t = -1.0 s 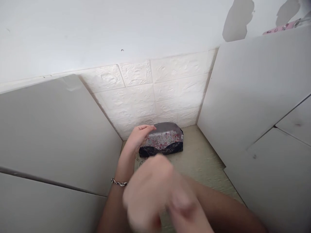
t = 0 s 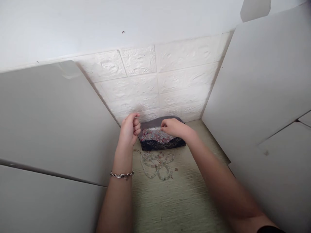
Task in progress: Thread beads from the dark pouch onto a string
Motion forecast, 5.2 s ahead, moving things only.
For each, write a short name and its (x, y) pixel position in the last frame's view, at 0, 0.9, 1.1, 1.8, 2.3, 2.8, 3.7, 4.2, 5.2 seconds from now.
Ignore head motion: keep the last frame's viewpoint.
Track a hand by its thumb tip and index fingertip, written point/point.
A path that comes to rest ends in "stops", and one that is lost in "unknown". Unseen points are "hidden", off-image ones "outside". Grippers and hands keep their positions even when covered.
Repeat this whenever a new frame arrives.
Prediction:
thin clear beading string: (138, 115) (149, 119) (150, 120) (143, 117) (145, 118) (146, 117) (146, 118) (150, 120) (153, 122)
handful of small pink and clear beads: hidden hidden hidden hidden hidden hidden (157, 130) (159, 127) (166, 125)
left hand: (138, 115)/(137, 117) (149, 119)/(150, 121) (150, 120)/(150, 122) (144, 116)/(144, 119) (145, 117)/(146, 119) (145, 117)/(147, 119) (146, 117)/(148, 119) (150, 118)/(152, 121) (153, 122)/(154, 124)
right hand: (163, 130)/(163, 131) (164, 133)/(162, 133) (162, 134)/(161, 133) (162, 131)/(163, 131) (160, 124)/(156, 124) (162, 135)/(159, 134) (157, 132)/(158, 135) (160, 122)/(161, 123) (166, 121)/(165, 119)

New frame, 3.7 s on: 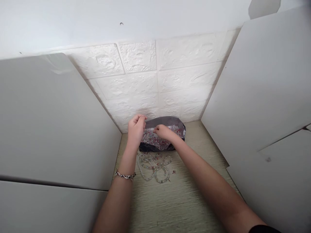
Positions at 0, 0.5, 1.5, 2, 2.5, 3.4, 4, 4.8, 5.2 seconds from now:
thin clear beading string: (145, 118) (149, 120) (151, 122) (156, 123) (160, 124) (161, 126) stops
handful of small pink and clear beads: (156, 130) (158, 127) (165, 125) (164, 126) (166, 124) (166, 125) (165, 127) (163, 129) (164, 129)
left hand: (144, 116)/(146, 119) (149, 118)/(150, 121) (152, 123)/(152, 124) (157, 123)/(159, 125) (160, 125)/(162, 127) (161, 127)/(161, 126) (160, 128)/(160, 127) (160, 129)/(158, 131) (160, 130)/(158, 132)
right hand: (155, 132)/(156, 135) (159, 122)/(160, 123) (165, 122)/(164, 119) (162, 122)/(161, 116) (176, 117)/(164, 112) (174, 116)/(161, 113) (172, 117)/(160, 114) (169, 119)/(158, 117) (167, 118)/(158, 116)

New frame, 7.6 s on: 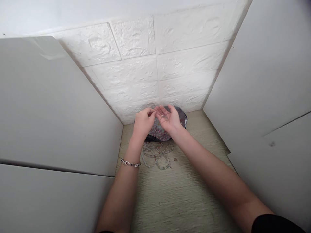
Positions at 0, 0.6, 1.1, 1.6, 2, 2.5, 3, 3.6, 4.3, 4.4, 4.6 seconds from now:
thin clear beading string: (155, 113) (161, 116) (164, 118) (163, 119) (163, 119) (162, 118) stops
left hand: (155, 113)/(157, 113) (162, 118)/(164, 119) (163, 120)/(165, 122) (162, 120)/(165, 122) (161, 120)/(164, 122) (160, 120)/(162, 121) (162, 120)/(165, 120) (161, 117)/(164, 116) (160, 118)/(161, 118) stops
right hand: (167, 106)/(162, 106) (174, 105)/(162, 103) (174, 105)/(162, 104) (170, 107)/(160, 105) (169, 108)/(159, 107) (168, 109)/(158, 109) (168, 109)/(161, 107) (169, 103)/(159, 102) (166, 104)/(156, 105) stops

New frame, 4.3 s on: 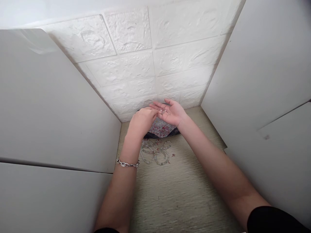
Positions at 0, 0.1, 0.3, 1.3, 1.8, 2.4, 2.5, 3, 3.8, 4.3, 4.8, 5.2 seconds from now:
thin clear beading string: (158, 112) (158, 112) (158, 113) (160, 115) (154, 110) (152, 110) (152, 110) (152, 110) (151, 110) (152, 112) stops
handful of small pink and clear beads: (163, 112) (163, 112) (162, 113) (162, 115) (160, 117) (158, 119) (158, 119) (158, 119) (158, 117) (158, 119) (159, 118) hidden
left hand: (157, 115)/(158, 115) (158, 114)/(158, 115) (158, 115)/(158, 116) (159, 118)/(159, 120) (153, 111)/(154, 112) (151, 111)/(150, 115) (152, 111)/(150, 116) (151, 112)/(150, 116) (152, 107)/(154, 115) (153, 113)/(152, 118) (154, 115)/(158, 116) (149, 113)/(155, 111)
right hand: (164, 101)/(154, 102) (163, 101)/(153, 103) (162, 102)/(153, 103) (160, 104)/(152, 105) (156, 109)/(155, 107) (153, 112)/(152, 110) (153, 112)/(152, 110) (153, 110)/(153, 110) (154, 109)/(155, 109) (153, 111)/(154, 111) (156, 110)/(157, 110) (154, 116)/(153, 114)

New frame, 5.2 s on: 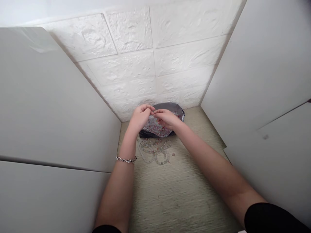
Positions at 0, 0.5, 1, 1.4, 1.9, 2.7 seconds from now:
thin clear beading string: (152, 112) (150, 108) (154, 106) (156, 102) (146, 100) (147, 99)
left hand: (149, 112)/(155, 111) (150, 106)/(153, 103) (152, 107)/(152, 101) (153, 105)/(155, 105) (142, 95)/(146, 109) (146, 100)/(149, 122)
right hand: (154, 116)/(153, 114) (152, 112)/(150, 114) (157, 105)/(154, 108) (158, 99)/(161, 104) (228, 61)/(223, 62) (208, 62)/(203, 69)

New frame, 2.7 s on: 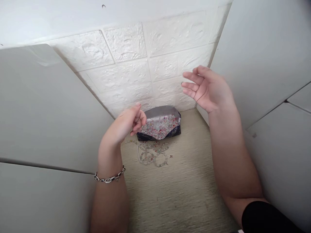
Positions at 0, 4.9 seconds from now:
thin clear beading string: (143, 104) (154, 114)
left hand: (142, 105)/(145, 126) (154, 115)/(154, 118)
right hand: (197, 69)/(193, 75) (201, 69)/(186, 75)

